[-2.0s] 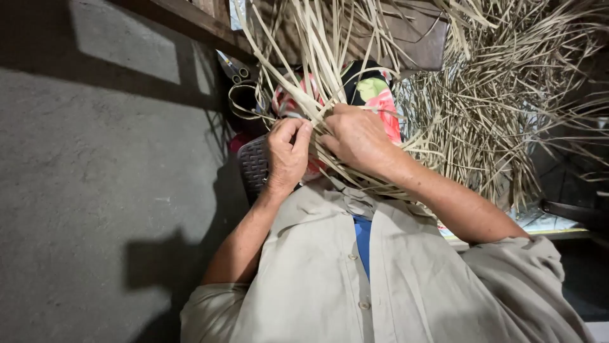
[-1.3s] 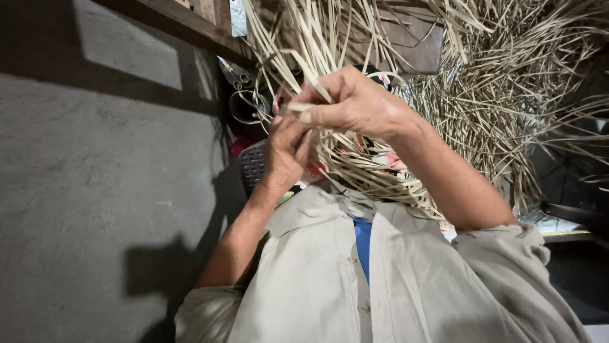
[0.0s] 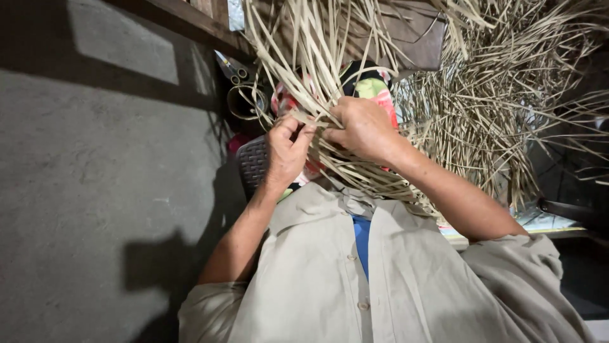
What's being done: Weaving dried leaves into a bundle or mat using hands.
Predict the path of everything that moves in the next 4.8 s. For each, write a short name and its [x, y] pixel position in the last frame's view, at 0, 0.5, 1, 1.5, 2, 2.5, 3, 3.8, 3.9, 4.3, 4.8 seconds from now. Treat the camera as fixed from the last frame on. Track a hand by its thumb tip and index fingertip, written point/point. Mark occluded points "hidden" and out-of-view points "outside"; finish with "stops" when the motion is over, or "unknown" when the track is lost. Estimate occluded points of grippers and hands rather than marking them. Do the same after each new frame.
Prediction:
partly woven bundle of dried leaves: [322, 131] [326, 138] [329, 138] [323, 134] [326, 130] [327, 132] [331, 138] [332, 131] [333, 128] [331, 127] [336, 129]
left hand: [314, 125]/[310, 131] [320, 128]/[311, 133] [319, 125]/[314, 132] [309, 123]/[309, 134] [322, 124]/[322, 127] [323, 123]/[321, 127] [335, 117]/[329, 117] [320, 121]/[314, 122] [320, 122]/[317, 123] [315, 118]/[317, 117] [218, 59]/[238, 82]
right hand: [327, 136]/[342, 128] [325, 122]/[316, 127] [316, 127]/[319, 122] [326, 134]/[329, 120] [336, 139]/[351, 141] [336, 135]/[345, 139] [321, 116]/[328, 126] [326, 135]/[349, 80] [316, 177]/[305, 160] [333, 141]/[353, 123] [349, 146]/[357, 150]

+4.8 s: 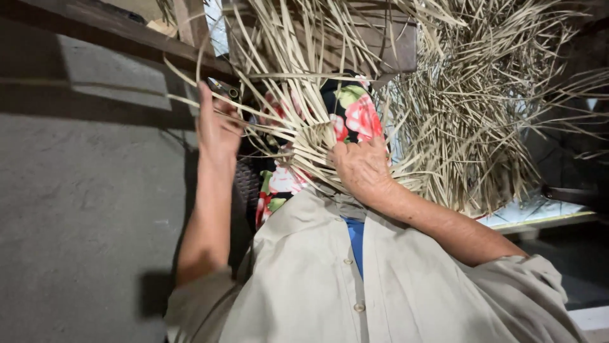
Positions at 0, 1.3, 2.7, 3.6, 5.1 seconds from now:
long dried leaf strip: hidden hidden outside [312, 126] [335, 132]
left hand: [198, 81]/[221, 101] [280, 121]/[272, 143] [290, 122]/[284, 131] [289, 117]/[291, 150] [255, 28]/[254, 28]
right hand: [334, 154]/[342, 157] [415, 58]/[416, 53] [473, 6]/outside [353, 138]/[345, 139] [429, 204]/[426, 209]

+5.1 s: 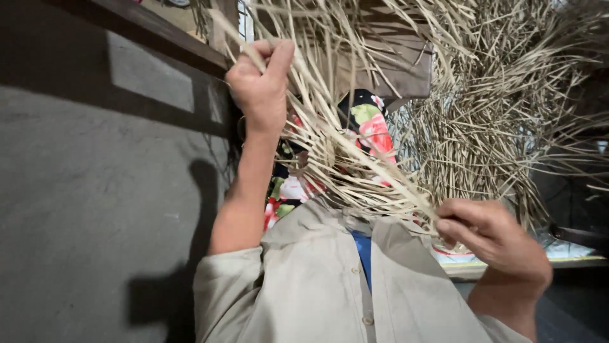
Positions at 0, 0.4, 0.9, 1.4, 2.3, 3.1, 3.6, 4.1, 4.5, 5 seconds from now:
partly woven bundle of dried leaves: [325, 151] [325, 151] [325, 151] [325, 151] [330, 152] [324, 162] stops
long dried leaf strip: [352, 148] [362, 142] [365, 146] [328, 149] [343, 111] hidden hidden hidden hidden hidden
left hand: [287, 47]/[286, 47] [275, 34]/[274, 37] [258, 29]/[243, 27] [327, 141]/[328, 139] [303, 156]/[306, 158] [310, 159]/[309, 159] [307, 157]/[306, 157] [316, 155]/[315, 155] [305, 157]/[315, 152] [309, 147]/[309, 146]
right hand: [440, 227]/[436, 231] [460, 223]/[457, 219] [495, 222]/[471, 212] [336, 156]/[335, 159] [405, 63]/[398, 42] [310, 151]/[314, 149] [306, 156]/[304, 150] [307, 144]/[303, 143] [312, 159]/[310, 157] [326, 161]/[325, 162]

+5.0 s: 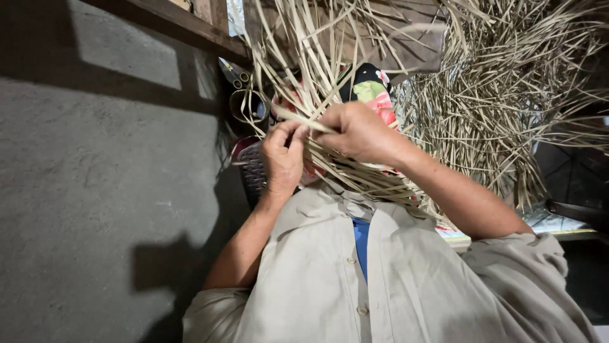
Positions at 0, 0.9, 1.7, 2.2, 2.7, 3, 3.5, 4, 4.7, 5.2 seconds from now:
partly woven bundle of dried leaves: [319, 145] [319, 146] [325, 143] [319, 143] [321, 142] [324, 142] [325, 144] [325, 139] [332, 135] [330, 137]
left hand: [303, 128]/[303, 126] [303, 127]/[304, 129] [309, 128]/[310, 135] [304, 133]/[313, 132] [307, 129]/[306, 134] [308, 127]/[310, 134] [303, 130]/[305, 134] [307, 136]/[302, 127] [217, 69]/[207, 83] [311, 128]/[300, 137]
right hand: [322, 142]/[320, 143] [321, 138]/[314, 137] [312, 134]/[310, 124] [311, 155]/[318, 146] [321, 146]/[330, 142] [327, 127]/[320, 131] [323, 110]/[324, 113] [301, 199]/[296, 189] [341, 161]/[345, 159] [346, 165]/[358, 165]

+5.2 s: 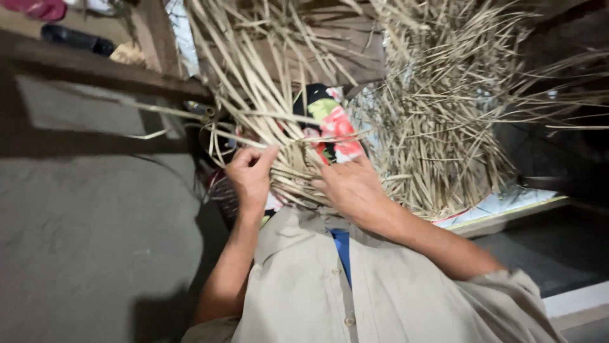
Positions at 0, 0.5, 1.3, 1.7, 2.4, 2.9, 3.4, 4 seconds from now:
long dried leaf strip: hidden hidden hidden [393, 94] [346, 78] [331, 96] [295, 156] [322, 164]
left hand: [277, 150]/[268, 160] [271, 150]/[262, 165] [205, 158]/[225, 165] [215, 159]/[231, 164] [234, 155]/[226, 142] [224, 158]/[215, 145] [289, 156]/[290, 149] [313, 169]/[319, 150]
right hand: [315, 183]/[327, 181] [376, 110]/[380, 109] [387, 93]/[384, 84] [415, 18]/[406, 20] [356, 68]/[350, 58] [339, 106]/[333, 110] [299, 169]/[294, 162] [333, 174]/[331, 173]

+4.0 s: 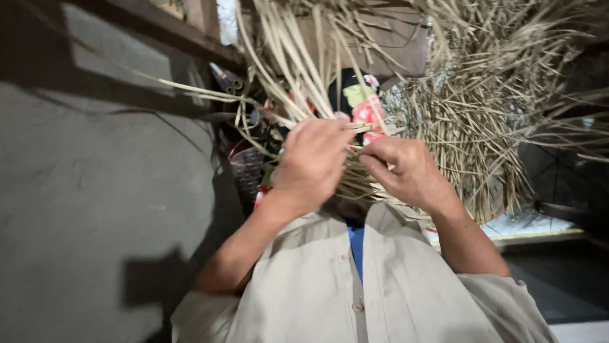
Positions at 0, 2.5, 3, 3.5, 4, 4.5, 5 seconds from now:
long dried leaf strip: [355, 147] [448, 108] [336, 136] [316, 129] [342, 133] [344, 126] [362, 134]
left hand: [346, 150]/[357, 131] [300, 125]/[301, 123] [309, 140]/[306, 148] [256, 135]/[255, 136] [345, 151]/[364, 139] [244, 28]/[248, 39] [228, 25]/[225, 29]
right hand: [363, 160]/[361, 158] [578, 164]/[533, 158] [388, 123]/[382, 126] [449, 92]/[435, 79] [324, 179]/[338, 182] [483, 255]/[472, 256] [506, 228]/[496, 236]

